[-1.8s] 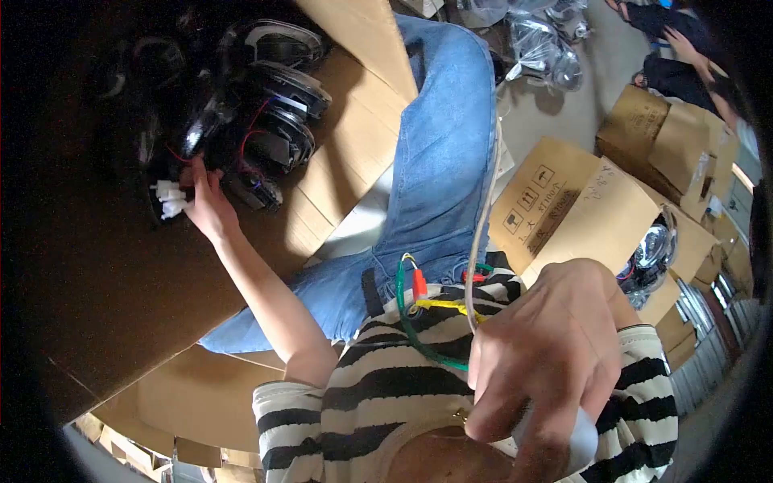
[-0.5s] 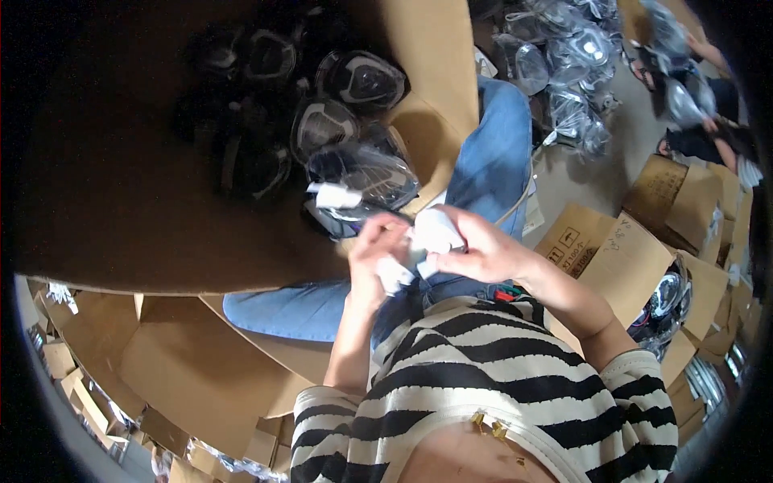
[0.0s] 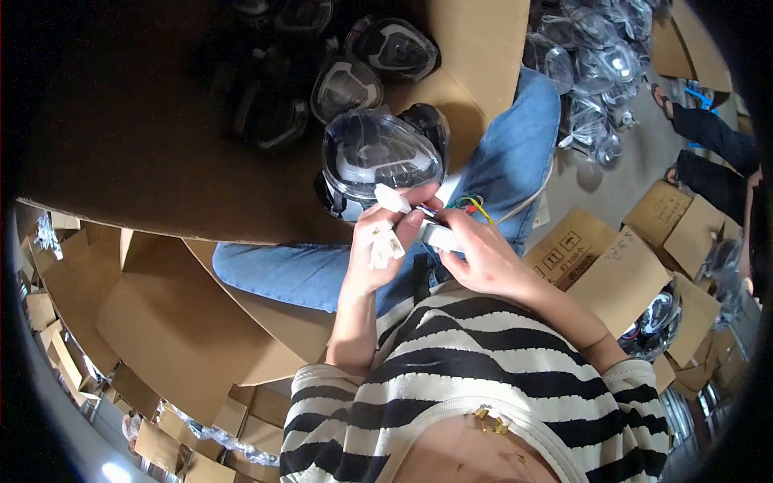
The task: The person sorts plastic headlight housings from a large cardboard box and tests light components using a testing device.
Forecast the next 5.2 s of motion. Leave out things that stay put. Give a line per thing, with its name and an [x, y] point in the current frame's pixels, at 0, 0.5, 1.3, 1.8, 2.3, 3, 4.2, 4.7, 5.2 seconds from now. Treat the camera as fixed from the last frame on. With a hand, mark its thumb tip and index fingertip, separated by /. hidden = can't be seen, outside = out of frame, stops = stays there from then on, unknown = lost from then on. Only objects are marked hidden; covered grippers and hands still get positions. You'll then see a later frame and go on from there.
white tester with wires: [444, 234] [529, 221] [519, 221] [540, 208] [549, 260] [541, 228] [569, 192] [582, 197] [569, 225]
bunch of black headlights: [382, 159] [381, 162] [381, 160] [387, 168] [177, 367] [216, 291] hidden hidden hidden
bunch of black headlights: [347, 88] [347, 88] [347, 88] [347, 88] [347, 88] [347, 88] [369, 104] [432, 122] [389, 176]
left hand: [420, 211]/[426, 188] [437, 230]/[454, 198] [449, 234]/[466, 205] [448, 231]/[444, 190] unknown
right hand: [447, 250]/[443, 217] [509, 254]/[508, 212] [506, 242]/[502, 206] [560, 196]/[529, 186] [537, 276]/[543, 240] [530, 239]/[535, 204] [554, 205]/[557, 176] [562, 217]/[563, 187] [553, 246]/[552, 217]

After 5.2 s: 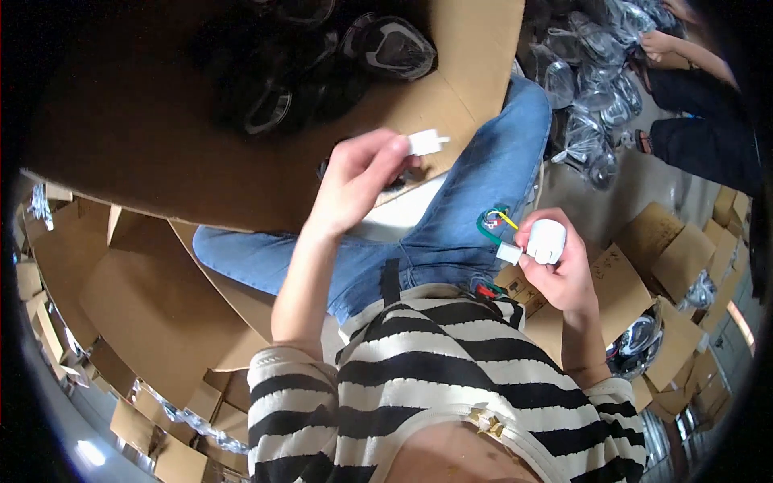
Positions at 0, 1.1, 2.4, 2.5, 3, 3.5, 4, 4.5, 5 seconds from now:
white tester with wires: [545, 240] [626, 235] [575, 181] [571, 177] [562, 185] [561, 211] [620, 234] [618, 256] [638, 250]
bunch of black headlights: [368, 175] [453, 145] [388, 102] [388, 102] [366, 75] [394, 124] [427, 147] [429, 151] [440, 164]
left hand: [401, 146]/[414, 165] [581, 228]/[568, 232] [348, 31]/[350, 35] [344, 26]/[347, 32] [399, 68]/[396, 64] [478, 167]/[483, 131] [511, 258]/[505, 252] [517, 271]/[498, 265] [571, 265]/[559, 254]
right hand: [526, 260]/[528, 230] [610, 253]/[615, 216] [554, 201]/[564, 166] [548, 197]/[559, 164] [540, 199]/[549, 170] [540, 232]/[543, 194] [591, 263]/[596, 213] [590, 283]/[595, 236] [629, 275]/[634, 227]

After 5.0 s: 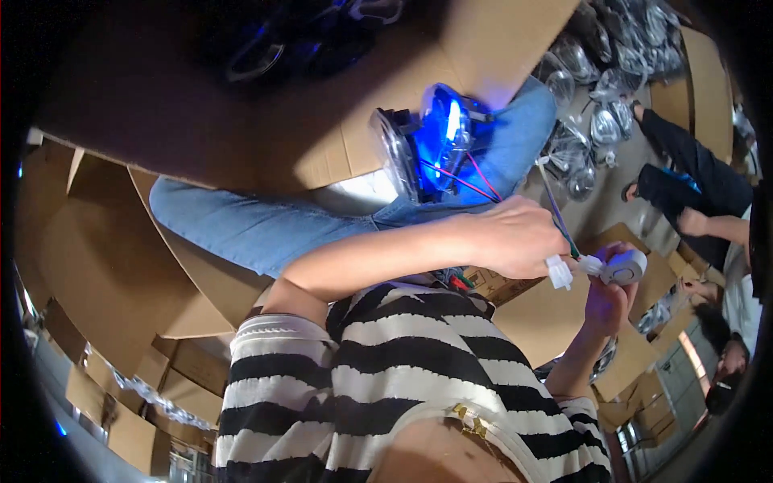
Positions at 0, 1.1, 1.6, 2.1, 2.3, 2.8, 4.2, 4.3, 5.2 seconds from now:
white tester with wires: [623, 268] [592, 190] [588, 170] [575, 168] [565, 174] [554, 202] [500, 273] [505, 270] [530, 227]
bunch of black headlights: [432, 142] [402, 31] [400, 29] outside outside [417, 66] [427, 125] [426, 126] [389, 57]
left hand: [559, 270]/[547, 257] outside outside outside outside [463, 187]/[441, 177] [440, 285]/[421, 273] [441, 284]/[420, 272] [259, 39]/[331, 53]
right hand: [612, 289]/[621, 245] [622, 194]/[578, 178] [610, 166]/[572, 168] [593, 163]/[558, 163] [574, 177]/[549, 166] [529, 222]/[537, 179] [487, 294]/[491, 252] [488, 289]/[494, 247] [536, 237]/[514, 211]

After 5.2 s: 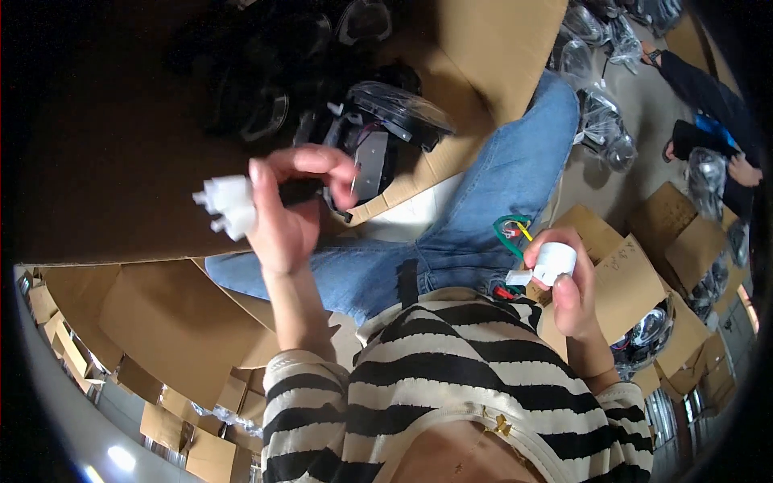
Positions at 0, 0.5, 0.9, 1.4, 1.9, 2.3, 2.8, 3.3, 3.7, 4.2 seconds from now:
white tester with wires: [553, 263] [558, 264] [561, 260] [549, 269] [542, 281] [550, 292] [588, 312] [545, 338] [546, 341] [593, 311]
bunch of black headlights: [377, 133] [358, 78] [356, 92] [359, 90] [374, 77] [441, 111] [496, 221] [492, 226] [476, 220] [434, 327]
left hand: [246, 164]/[320, 143] [376, 132]/[386, 123] [403, 145]/[406, 129] [408, 138]/[404, 128] [394, 120]/[397, 114] [323, 48]/[353, 32] [498, 356]/[475, 336] [492, 363]/[470, 343] [493, 362]/[471, 345] [276, 420]/[294, 382]
right hand: [557, 277]/[538, 245] [563, 279]/[542, 246] [562, 276]/[545, 243] [544, 288]/[536, 253] [534, 303]/[531, 272] [539, 312]/[542, 279] [563, 340]/[570, 299] [534, 362]/[533, 327] [536, 360]/[538, 329] [590, 329]/[584, 292]

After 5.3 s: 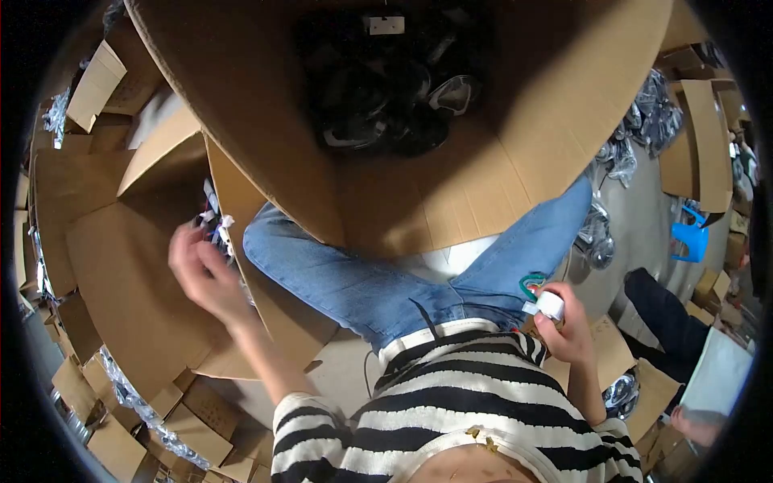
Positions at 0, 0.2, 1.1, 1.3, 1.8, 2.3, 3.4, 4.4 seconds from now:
white tester with wires: [550, 305] [548, 299] [559, 265] [554, 265] [549, 277] [562, 273] [567, 280] [548, 261]
bunch of black headlights: [355, 127] [355, 127] [391, 156] [380, 160] [380, 162] [443, 201] [460, 224] [392, 177]
left hand: [219, 234]/[203, 221] [345, 122]/[330, 109] [399, 127]/[378, 105] [361, 120]/[344, 108] [341, 115]/[342, 119] [487, 241]/[496, 232] [501, 284]/[519, 269] [387, 124]/[383, 129]
right hand: [540, 317]/[545, 295] [539, 312]/[542, 288] [550, 278]/[550, 259] [547, 280]/[547, 258] [540, 288]/[541, 264] [545, 292]/[548, 264] [560, 292]/[558, 269] [536, 271]/[542, 248]

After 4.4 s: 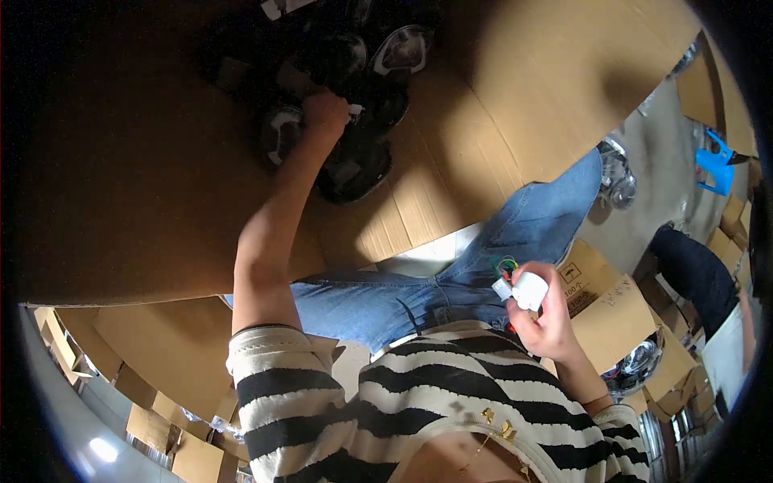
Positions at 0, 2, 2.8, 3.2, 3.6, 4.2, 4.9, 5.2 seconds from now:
white tester with wires: [529, 291] [581, 296] [531, 282] [522, 284] [512, 291] [533, 307] [539, 309] [541, 297]
bunch of black headlights: [355, 167] [445, 202] [366, 140] [353, 136] [321, 142] [387, 214] [398, 212] [399, 207]
left hand: [333, 109]/[330, 116] [510, 306]/[529, 280] [266, 107]/[276, 99] [269, 100]/[280, 108] [306, 135]/[292, 123] [448, 295]/[457, 263] [459, 297]/[479, 276] [461, 299]/[481, 276]
right hand: [514, 304]/[522, 275] [578, 303]/[577, 276] [517, 302]/[522, 271] [509, 300]/[511, 271] [500, 305]/[502, 275] [507, 329]/[508, 296] [513, 316]/[528, 289] [523, 315]/[532, 281]

